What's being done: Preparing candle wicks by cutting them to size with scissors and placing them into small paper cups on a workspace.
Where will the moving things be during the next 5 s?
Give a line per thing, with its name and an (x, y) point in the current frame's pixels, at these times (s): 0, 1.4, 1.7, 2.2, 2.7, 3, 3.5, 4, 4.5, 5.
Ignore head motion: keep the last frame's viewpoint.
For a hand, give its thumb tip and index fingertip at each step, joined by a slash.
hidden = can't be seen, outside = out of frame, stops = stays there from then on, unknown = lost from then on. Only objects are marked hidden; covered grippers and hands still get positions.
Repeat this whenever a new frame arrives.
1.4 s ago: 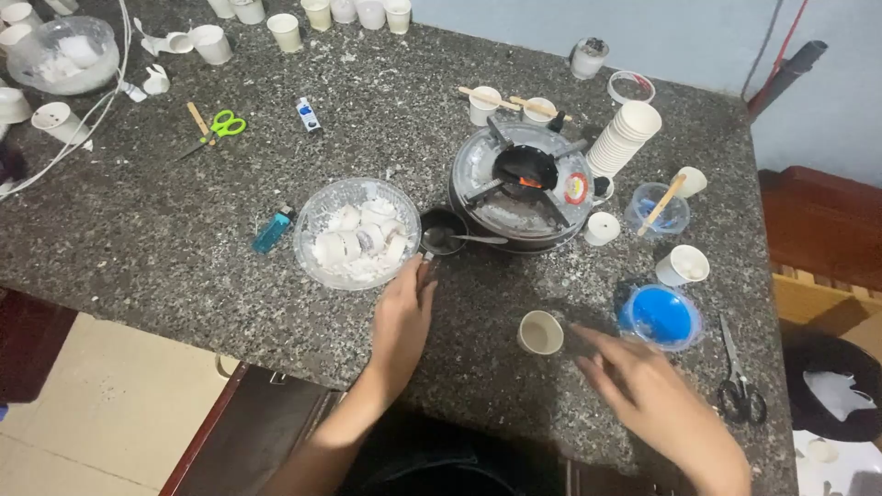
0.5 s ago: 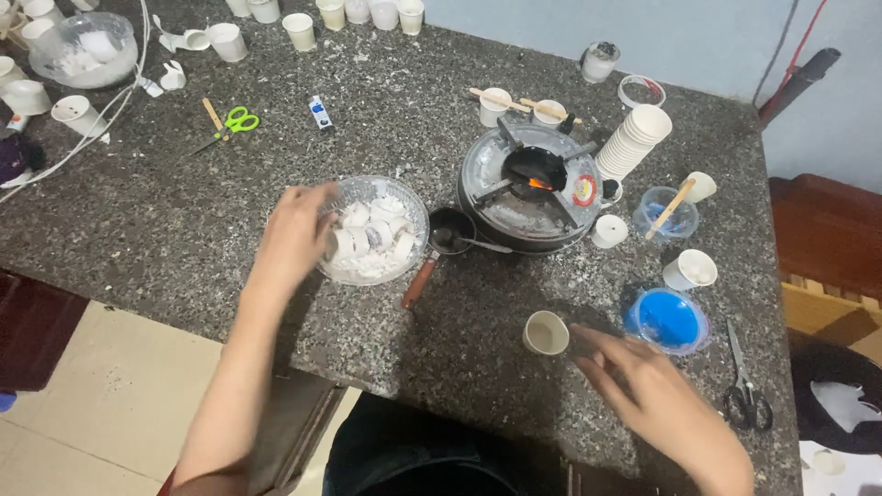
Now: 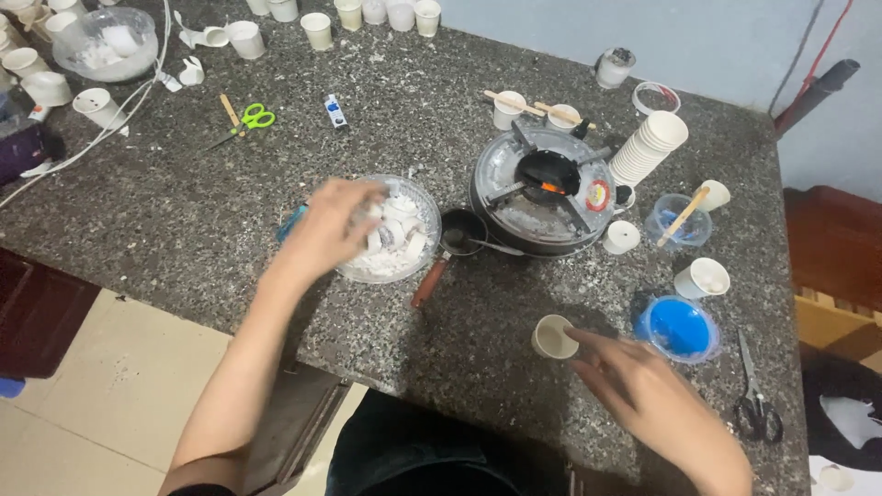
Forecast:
white wax candle piece with wick: hidden (429, 259) (461, 292) (488, 265) (488, 303) (475, 316) (467, 336) (479, 320) (492, 329) (503, 337)
green-handled scissors: (244, 125) (244, 125) (244, 125) (244, 125) (244, 125) (244, 125) (244, 125) (202, 58) (577, 336) (583, 318)
left hand: (378, 225)/(390, 187) (431, 287)/(403, 184) (459, 322)/(446, 205) (500, 276)/(497, 229) (477, 292)/(475, 232) (457, 282)/(462, 222) (240, 133)/(200, 93) (210, 113)/(180, 72) (532, 368)/(528, 303) (509, 354)/(498, 296)
right hand: (575, 376)/(562, 331) (500, 320)/(494, 296) (470, 280)/(466, 270) (520, 246)/(522, 258) (483, 311)/(484, 324) (480, 316)/(474, 322) (470, 341)/(475, 333) (493, 353)/(502, 311) (622, 316)/(583, 320) (634, 286)/(581, 296)

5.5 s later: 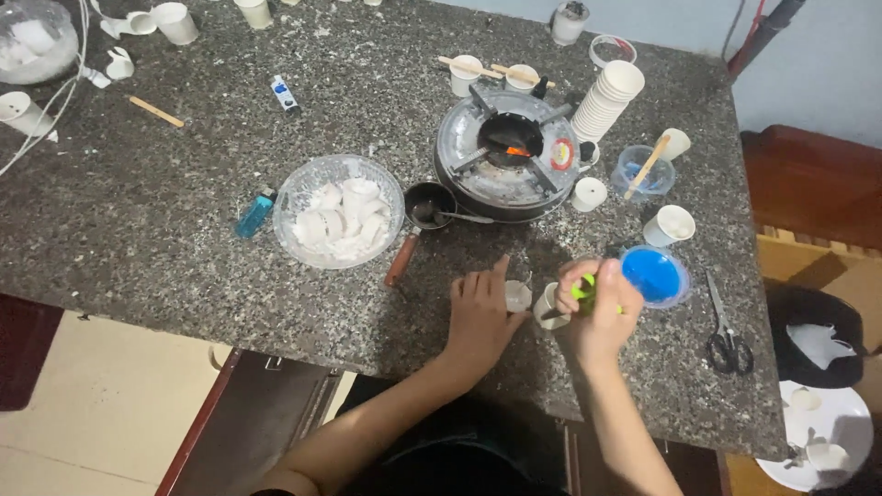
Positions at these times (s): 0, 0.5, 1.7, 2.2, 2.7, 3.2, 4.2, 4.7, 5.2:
green-handled scissors: (582, 292) (583, 276) (558, 259) hidden hidden hidden hidden hidden hidden
small white paper cup: (551, 306) hidden (594, 260) stops
left hand: (525, 316)/(502, 258) (524, 315)/(508, 261) (522, 313)/(510, 266) (586, 249)/(577, 169) (603, 251)/(592, 251) (597, 264)/(600, 248) (589, 257)/(556, 264) (592, 256)/(560, 268) (580, 272)/(552, 280)
right hand: (620, 256)/(573, 275) (628, 250)/(571, 259) (587, 242)/(537, 248) (570, 244)/(523, 258) (589, 241)/(542, 251) (605, 289)/(570, 292) (620, 309)/(592, 312) (597, 264)/(573, 271) (594, 237)/(575, 244)

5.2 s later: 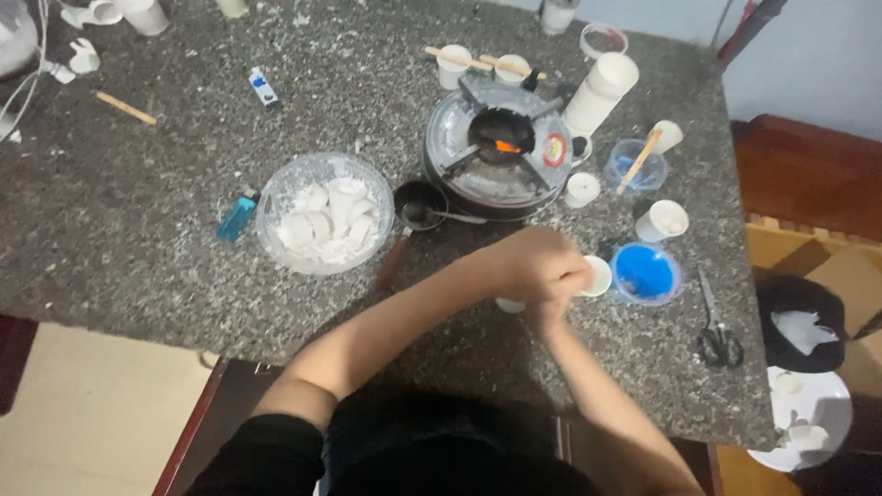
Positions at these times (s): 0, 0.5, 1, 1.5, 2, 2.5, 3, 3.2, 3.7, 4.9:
white wax candle piece with wick: (511, 303) (511, 303) (527, 306) (534, 317) (510, 290) (505, 291) (504, 304) (516, 304) stops
green-handled scissors: hidden (606, 289) (570, 350) (570, 350) (570, 350) (562, 343) (609, 292) (579, 269) (559, 279) (563, 288)
left hand: (582, 278)/(553, 286) (529, 329)/(513, 260) (531, 316)/(529, 267) (539, 333)/(545, 293) (493, 288)/(518, 262) (517, 314)/(507, 255) (509, 323)/(499, 285) (520, 323)/(511, 285) stops
right hand: (595, 237)/(575, 245) (624, 311)/(592, 261) (529, 330)/(549, 298) (561, 300)/(558, 312) (582, 314)/(567, 298) (546, 374)/(557, 315) (596, 284)/(612, 248) (567, 257)/(563, 238) (583, 232)/(553, 267) (575, 241)/(564, 284)

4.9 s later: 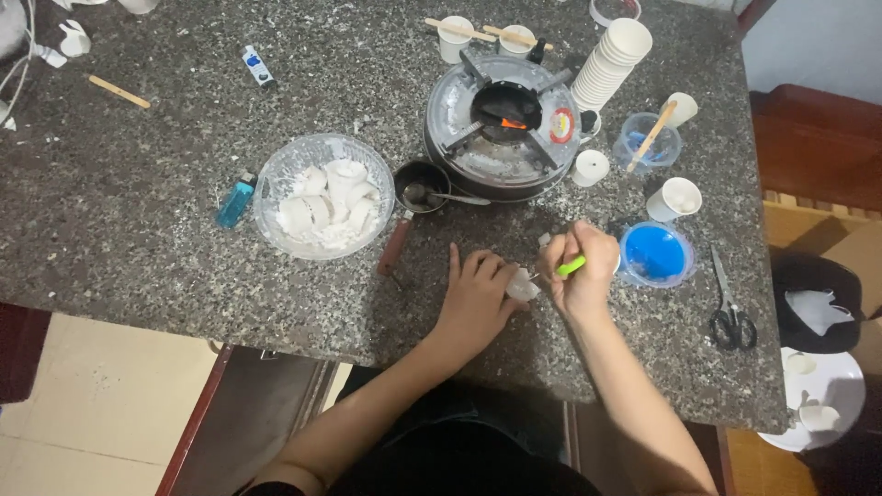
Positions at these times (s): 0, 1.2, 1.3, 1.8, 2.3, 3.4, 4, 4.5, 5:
white wax candle piece with wick: (521, 285) hidden hidden (523, 288) (541, 254) (543, 252) hidden hidden (540, 265)
green-handled scissors: (568, 267) (588, 242) (583, 245) (610, 234) (585, 227) (585, 226) (580, 228) (587, 224) (614, 225)
left hand: (523, 304)/(514, 270) (577, 238)/(557, 165) (575, 240)/(552, 165) (542, 303)/(537, 217) (538, 275)/(542, 204) (560, 279)/(551, 210) (571, 228)/(591, 174) (579, 228)/(609, 175) (632, 192)/(642, 197)
right hand: (581, 221)/(569, 265) (631, 205)/(571, 230) (630, 207)/(571, 236) (655, 191)/(602, 211) (600, 179)/(584, 221) (615, 171)/(591, 210) (604, 186)/(587, 231) (611, 180)/(579, 217) (629, 185)/(583, 213)

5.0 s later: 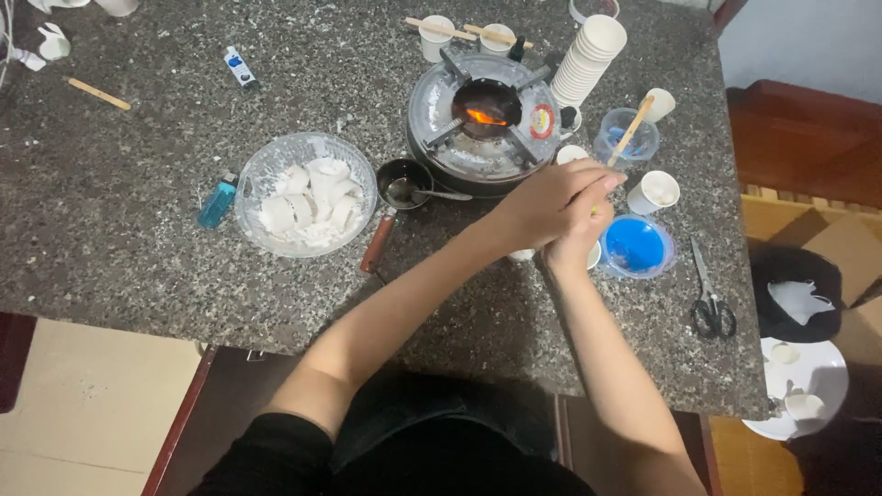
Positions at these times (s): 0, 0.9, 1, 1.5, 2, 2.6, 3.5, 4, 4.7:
white wax candle piece with wick: (522, 255) (522, 255) (522, 255) (522, 255) (516, 258) (519, 266) (494, 254) (500, 250) (539, 243)
green-handled scissors: (593, 214) (586, 212) (587, 212) (590, 201) (523, 324) (524, 315) (524, 315) (529, 329) (582, 348)
left hand: (609, 181)/(620, 187) (588, 183)/(579, 206) (590, 182)/(582, 205) (563, 185)/(568, 150) (511, 274)/(514, 259) (538, 293)/(521, 230) (499, 255)/(492, 221) (508, 255)/(503, 220) (537, 257)/(530, 214)
right hand: (608, 176)/(565, 204) (593, 188)/(568, 205) (593, 188)/(569, 206) (641, 167)/(591, 189) (505, 337)/(518, 322) (543, 254)/(532, 257) (528, 344)/(519, 297) (549, 344)/(526, 322) (583, 384)/(583, 356)

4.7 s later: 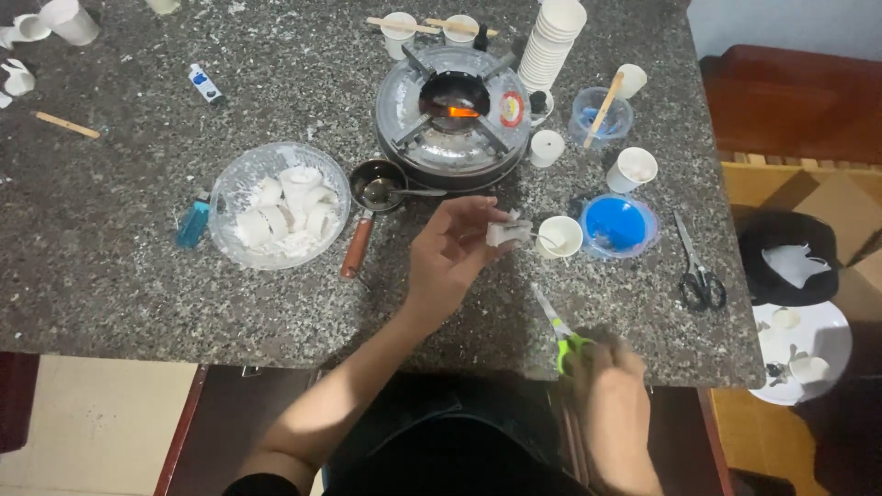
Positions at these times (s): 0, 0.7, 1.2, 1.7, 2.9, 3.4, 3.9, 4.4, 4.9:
white wax candle piece with wick: (507, 233) (504, 194) (493, 198) (434, 184) (254, 192) (249, 197) (252, 205) (244, 205) (239, 201)
green-handled scissors: (565, 335) (551, 276) (528, 267) (474, 256) (309, 250) (302, 252) stops
left hand: (507, 247)/(494, 205) (502, 203)/(494, 162) (493, 207)/(488, 169) (436, 196)/(425, 166) (251, 191)/(251, 186) (249, 197)/(249, 190) (252, 200)/(249, 188) (243, 201)/(236, 187) (236, 198)/(229, 183)
right hand: (574, 370)/(572, 342) (533, 308)/(554, 307) (533, 300)/(539, 311) (472, 285)/(480, 291) (329, 266)/(345, 285) (333, 267)/(350, 285) (344, 272)/(361, 292) (332, 268)/(355, 289) (331, 271)/(348, 289)

